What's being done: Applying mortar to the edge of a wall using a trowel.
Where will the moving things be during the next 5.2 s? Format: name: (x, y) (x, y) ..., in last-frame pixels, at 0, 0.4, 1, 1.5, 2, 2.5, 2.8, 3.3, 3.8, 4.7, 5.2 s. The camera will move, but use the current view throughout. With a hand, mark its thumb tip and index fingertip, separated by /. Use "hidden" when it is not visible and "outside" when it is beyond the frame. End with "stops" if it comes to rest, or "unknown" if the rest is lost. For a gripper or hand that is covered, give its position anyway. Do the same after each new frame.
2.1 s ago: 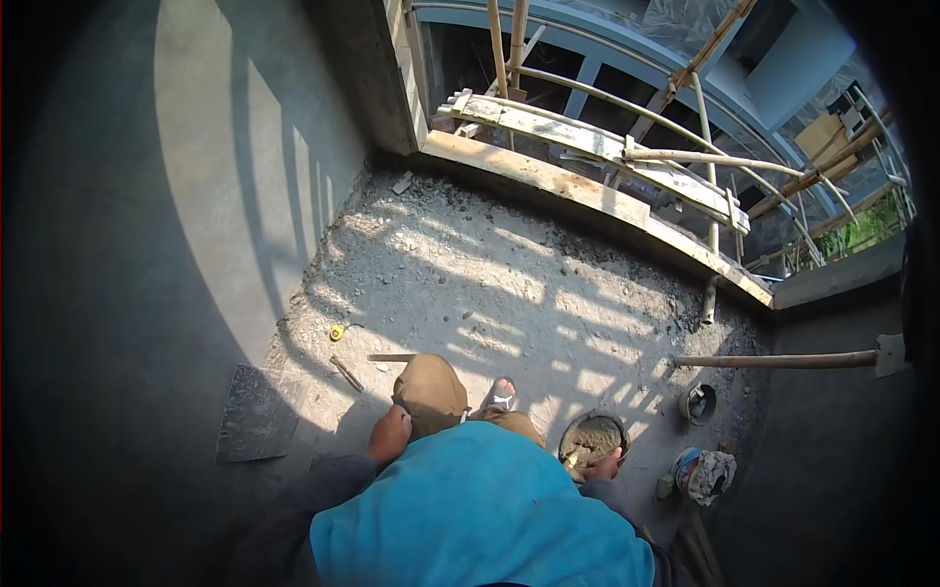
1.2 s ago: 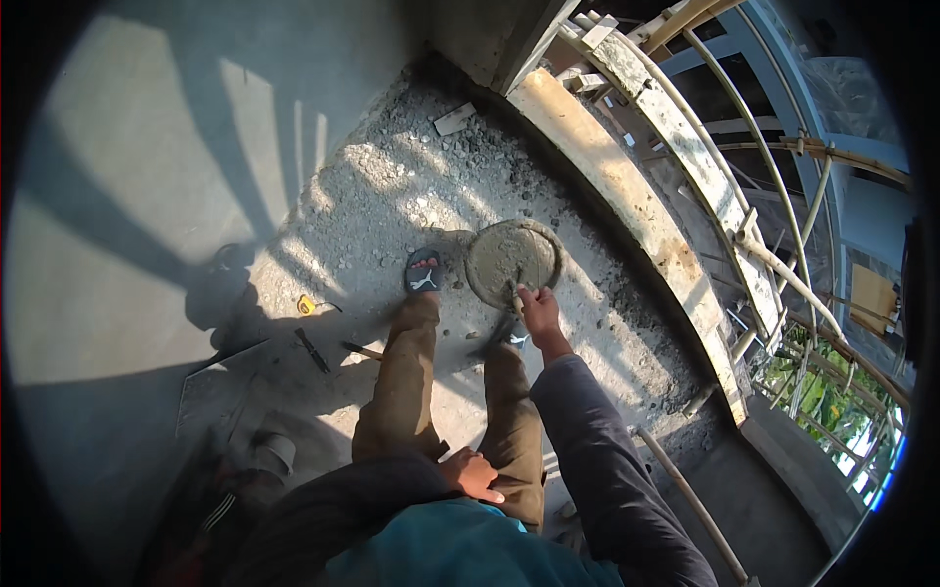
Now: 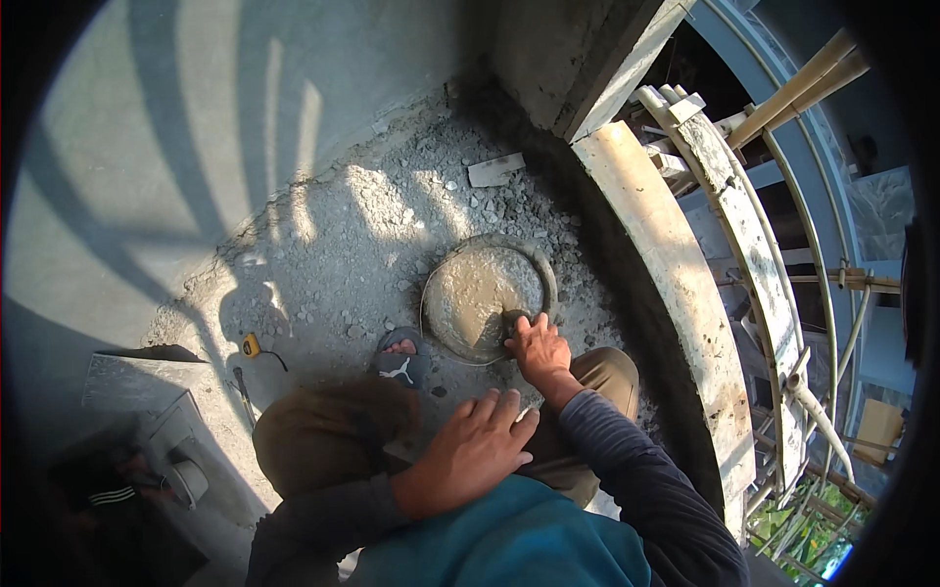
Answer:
wooden-handled trowel: (511, 323) (476, 324) (516, 333) (507, 304) (510, 305) (513, 297) (504, 293) (511, 295) (512, 289) (515, 293) (532, 286)
left hand: (525, 457)/(534, 412) (442, 417)/(428, 368) (359, 347)/(321, 317) (357, 330)/(320, 311) (345, 321)/(314, 306) (356, 302)/(327, 288) (350, 298)/(324, 283) (355, 284)/(329, 271) (363, 284)/(339, 269) (357, 295)/(330, 281) (354, 298)/(326, 283)
right hand: (509, 341)/(525, 325) (500, 341)/(496, 319) (540, 364)/(539, 356) (501, 327)/(505, 322) (512, 332)/(514, 321) (544, 325)/(531, 308) (545, 324)/(533, 309) (539, 322)/(529, 307) (535, 315)/(526, 303) (532, 318)/(522, 302) (565, 332)/(560, 305)

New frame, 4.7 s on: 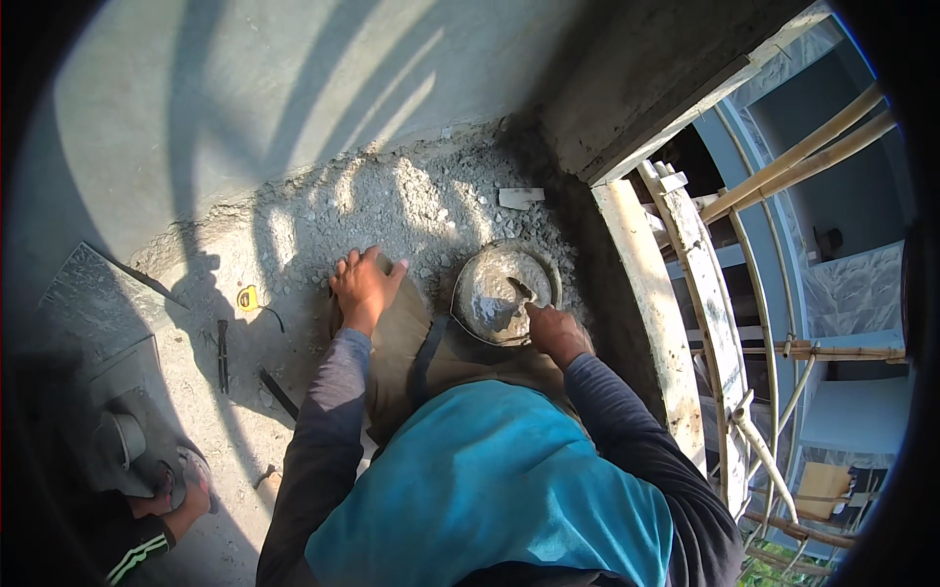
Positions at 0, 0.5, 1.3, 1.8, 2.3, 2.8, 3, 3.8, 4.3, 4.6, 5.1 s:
round mortar bucket: (507, 292) (507, 292) (507, 292) (511, 293) (493, 284) (425, 256) (406, 247) stops
wooden-handled trowel: (526, 296) (555, 283) (522, 315) (547, 315) (557, 307) (550, 291) (548, 285) (538, 246) (474, 302) (577, 247) (560, 247)
left hand: (405, 262)/(376, 246) (401, 264)/(372, 247) (407, 266)/(384, 241) (481, 282)/(468, 294) (511, 238)/(521, 267) (435, 181)/(451, 214) (394, 180)/(417, 204) (321, 285)/(289, 275) (307, 292)/(287, 289) (315, 288)/(295, 286) (332, 277)/(313, 271)
right hand: (538, 318)/(530, 305) (576, 321)/(573, 301) (531, 331)/(536, 324) (551, 353)/(563, 336) (558, 351)/(566, 343) (549, 334)/(556, 332) (550, 324)/(557, 321) (544, 280)/(557, 268) (508, 324)/(510, 317) (574, 261)/(570, 264) (562, 272)/(567, 271)

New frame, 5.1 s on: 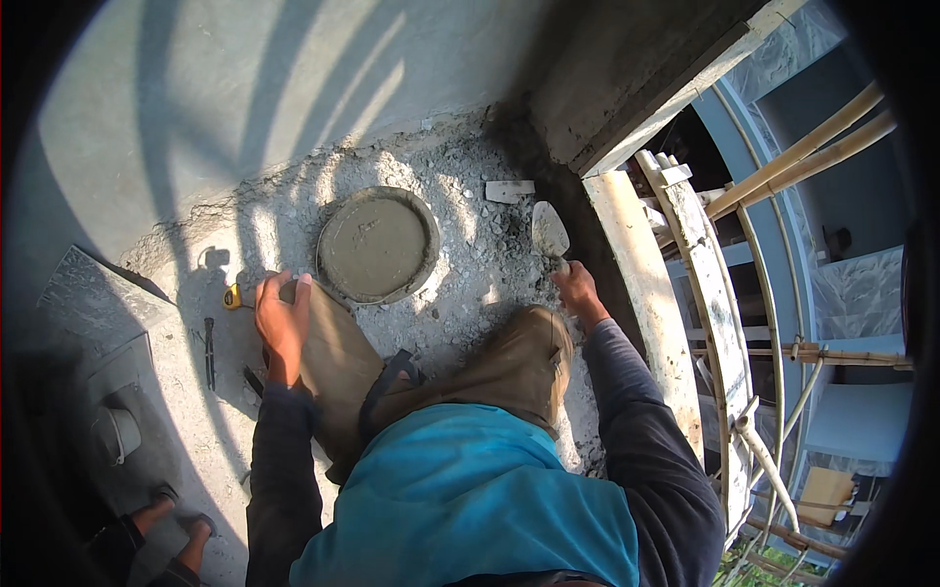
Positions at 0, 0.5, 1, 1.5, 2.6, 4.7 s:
wooden-handled trowel: (554, 244) (569, 221) (574, 224) (545, 230) (557, 224) (418, 259)
right hand: (554, 270)/(561, 270) (559, 237)/(570, 240) (564, 242)/(579, 241) (542, 261)/(557, 253) (556, 248)/(561, 249) (440, 288)/(448, 268)

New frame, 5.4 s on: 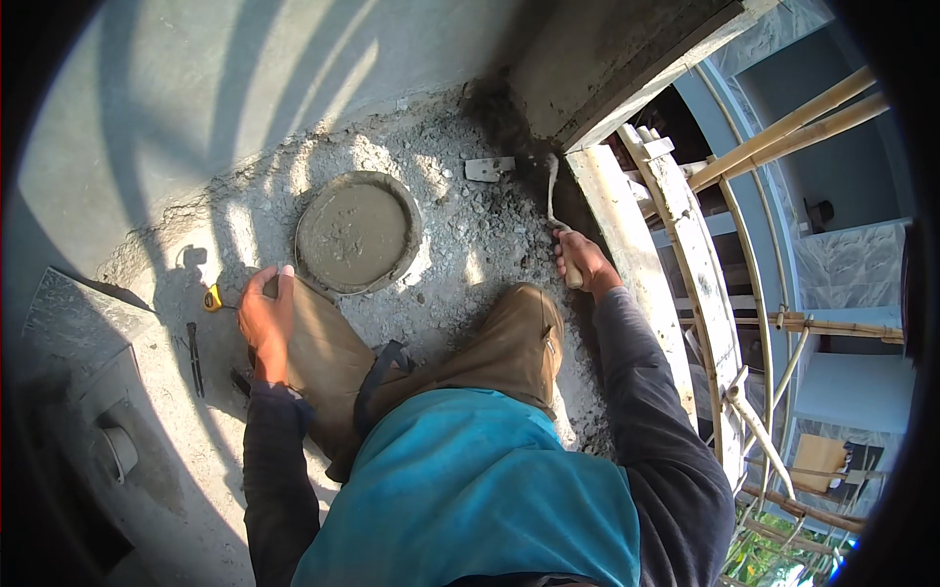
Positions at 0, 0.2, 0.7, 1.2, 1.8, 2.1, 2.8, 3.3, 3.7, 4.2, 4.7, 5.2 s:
wooden-handled trowel: (554, 214) (531, 241) (548, 201) (560, 201) (542, 205) (474, 264) (535, 263) (592, 206) (557, 190) (543, 193) (544, 180) (544, 177)
right hand: (561, 233)/(554, 232) (544, 264)/(541, 261) (551, 221)/(558, 216) (556, 222)/(570, 213) (542, 237)/(556, 224) (509, 289)/(511, 263) (549, 294)/(552, 283) (574, 224)/(582, 225) (557, 220)/(567, 207) (537, 215)/(548, 204) (540, 190)/(543, 193) (540, 182)/(542, 187)

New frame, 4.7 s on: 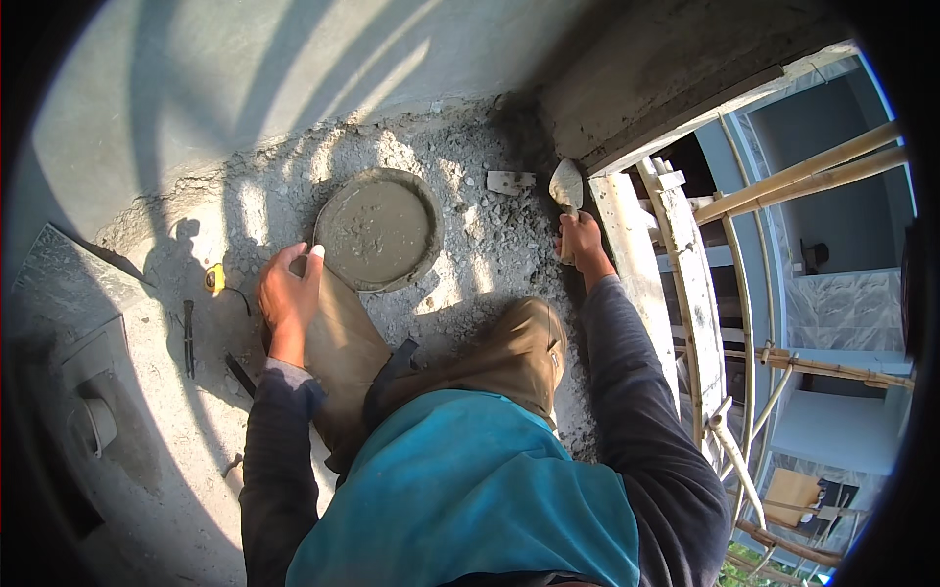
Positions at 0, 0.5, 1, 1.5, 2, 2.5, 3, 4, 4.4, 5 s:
wooden-handled trowel: (568, 201) (568, 198) (548, 194) (565, 202) (558, 215) (568, 203) (565, 203) (571, 202) (571, 202) (556, 225)
right hand: (563, 210)/(565, 214) (564, 203)/(564, 208) (549, 214)/(561, 202) (561, 208)/(562, 214) (557, 215)/(550, 223) (562, 209)/(561, 217) (561, 210)/(561, 217) (569, 208)/(568, 212) (570, 205)/(568, 209) (555, 231)/(552, 238)

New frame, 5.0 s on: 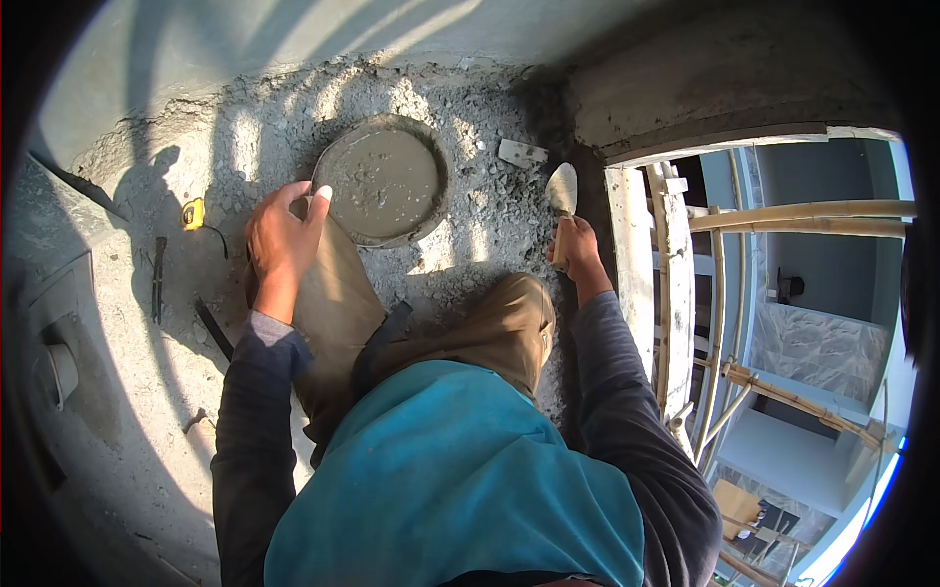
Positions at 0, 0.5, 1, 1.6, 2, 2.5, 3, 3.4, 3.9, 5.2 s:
wooden-handled trowel: (564, 207) (490, 189) (396, 213) (430, 200) (485, 210) (503, 246) (528, 268) (550, 258) (580, 224) (562, 217)
left hand: (325, 187)/(302, 183) (322, 189)/(301, 183) (315, 194)/(294, 191) (313, 193)/(290, 191) (322, 193)/(301, 189) (323, 197)/(302, 191) (309, 208)/(291, 204) (315, 196)/(298, 191) (315, 201)/(296, 196) unknown
right hand: (562, 212)/(557, 219) (509, 238)/(520, 211) (413, 225)/(416, 224) (449, 240)/(463, 220) (497, 247)/(511, 234) (512, 281)/(523, 268) (550, 277)/(542, 284) (566, 280)/(559, 281) (572, 244)/(580, 241) (557, 237)/(557, 237)

